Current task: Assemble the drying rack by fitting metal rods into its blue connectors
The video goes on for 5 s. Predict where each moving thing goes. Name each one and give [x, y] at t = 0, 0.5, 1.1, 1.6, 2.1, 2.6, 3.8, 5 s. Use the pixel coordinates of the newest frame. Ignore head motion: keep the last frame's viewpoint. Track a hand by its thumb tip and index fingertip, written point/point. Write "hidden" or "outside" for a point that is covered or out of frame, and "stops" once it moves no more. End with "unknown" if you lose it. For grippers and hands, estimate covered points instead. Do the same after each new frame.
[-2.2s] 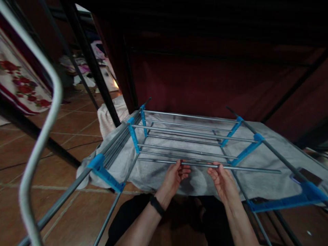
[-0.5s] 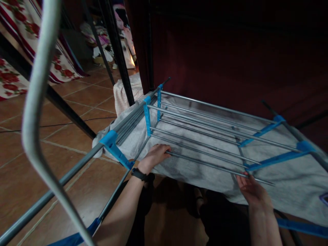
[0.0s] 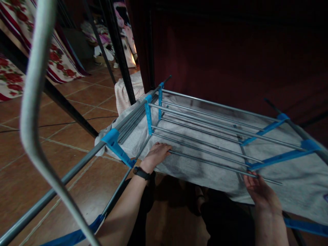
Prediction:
long gray metal rod: [212, 163] [208, 162] [208, 161] [206, 158] [208, 158] [202, 155] [197, 149] [195, 150]
left hand: [169, 153]/[171, 152] [165, 148]/[170, 149] [172, 149]/[176, 149] [175, 148]/[178, 148] [174, 146]/[176, 146] [176, 148]/[175, 146] [174, 145]/[172, 143] [177, 147]/[175, 146]
right hand: [256, 178]/[258, 175] [257, 185]/[259, 176] [264, 188]/[265, 180] [266, 186]/[269, 182] [264, 180]/[268, 179] [269, 180]/[268, 178] [245, 163]/[248, 165] [242, 163]/[246, 163]

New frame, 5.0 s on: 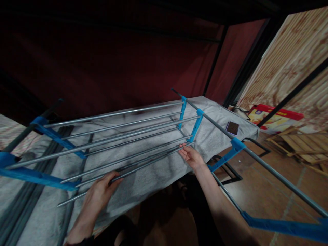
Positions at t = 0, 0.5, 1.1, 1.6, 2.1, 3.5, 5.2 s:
long gray metal rod: [142, 166] [143, 166] [151, 166] [151, 168] [151, 167] [138, 166] [152, 160]
left hand: [121, 179]/[120, 178] [122, 178]/[121, 177] [133, 179]/[135, 175] [138, 178]/[144, 169] [145, 174]/[144, 170] [111, 177]/[117, 171] [122, 180]/[120, 178]
right hand: [183, 147]/[185, 145] [181, 147]/[183, 147] [173, 155]/[175, 153] [173, 158]/[173, 155] [174, 158]/[174, 155] [180, 151]/[181, 149] [176, 145]/[176, 144]

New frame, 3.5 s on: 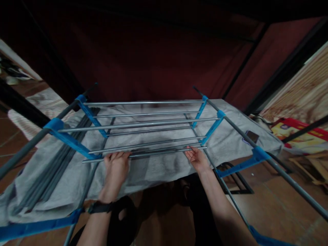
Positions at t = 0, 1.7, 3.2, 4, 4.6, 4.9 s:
long gray metal rod: [151, 154] [164, 151] [157, 155] [161, 110] [178, 136] [157, 147]
left hand: [126, 158]/[132, 154] [135, 163]/[133, 161] [148, 162]/[150, 158] [157, 163]/[151, 150] [138, 159]/[144, 150] [118, 160]/[123, 151]
right hand: [191, 149]/[192, 147] [191, 141]/[190, 141] [163, 155]/[160, 160] [165, 134]/[164, 128] [173, 130]/[175, 127] [165, 142]/[167, 142]

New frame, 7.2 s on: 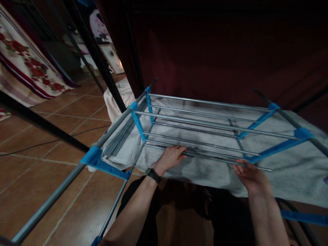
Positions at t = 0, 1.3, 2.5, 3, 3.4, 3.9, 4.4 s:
long gray metal rod: [201, 155] [193, 154] [192, 155] [194, 155] [194, 155] [196, 155] [195, 162]
left hand: [185, 157]/[186, 153] [181, 153]/[181, 152] [181, 155]/[179, 153] [181, 155]/[179, 154] [181, 154]/[180, 152] [183, 156]/[182, 153] [178, 160]/[179, 158]
right hand: [244, 165]/[247, 162] [236, 164]/[239, 162] [233, 160]/[235, 160] [235, 159]/[236, 160] [235, 159]/[237, 161] [238, 161]/[240, 162] [239, 172]/[241, 172]

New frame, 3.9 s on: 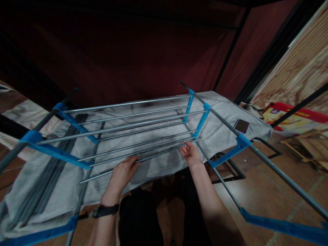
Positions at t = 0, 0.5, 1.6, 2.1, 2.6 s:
long gray metal rod: [153, 156] [153, 163] [157, 158] [155, 160] [151, 160]
left hand: [139, 163]/[139, 160] [135, 170]/[136, 168] [141, 167]/[141, 163] [138, 168]/[140, 167] [137, 169]/[138, 169]
right hand: [186, 143]/[187, 143] [189, 151]/[190, 151] [190, 146]/[191, 145] [187, 154]/[187, 149] [187, 149]/[188, 149]

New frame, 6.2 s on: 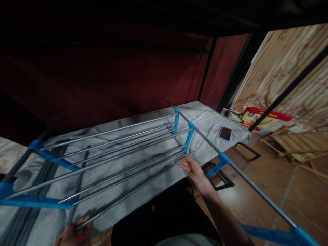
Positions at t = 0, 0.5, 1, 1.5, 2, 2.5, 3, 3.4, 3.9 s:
right hand: [185, 157]/[187, 159] [184, 152]/[185, 153] [185, 157]/[187, 159] [174, 169]/[176, 168] [175, 169]/[177, 169] [174, 171]/[176, 170] [172, 168]/[176, 170] stops

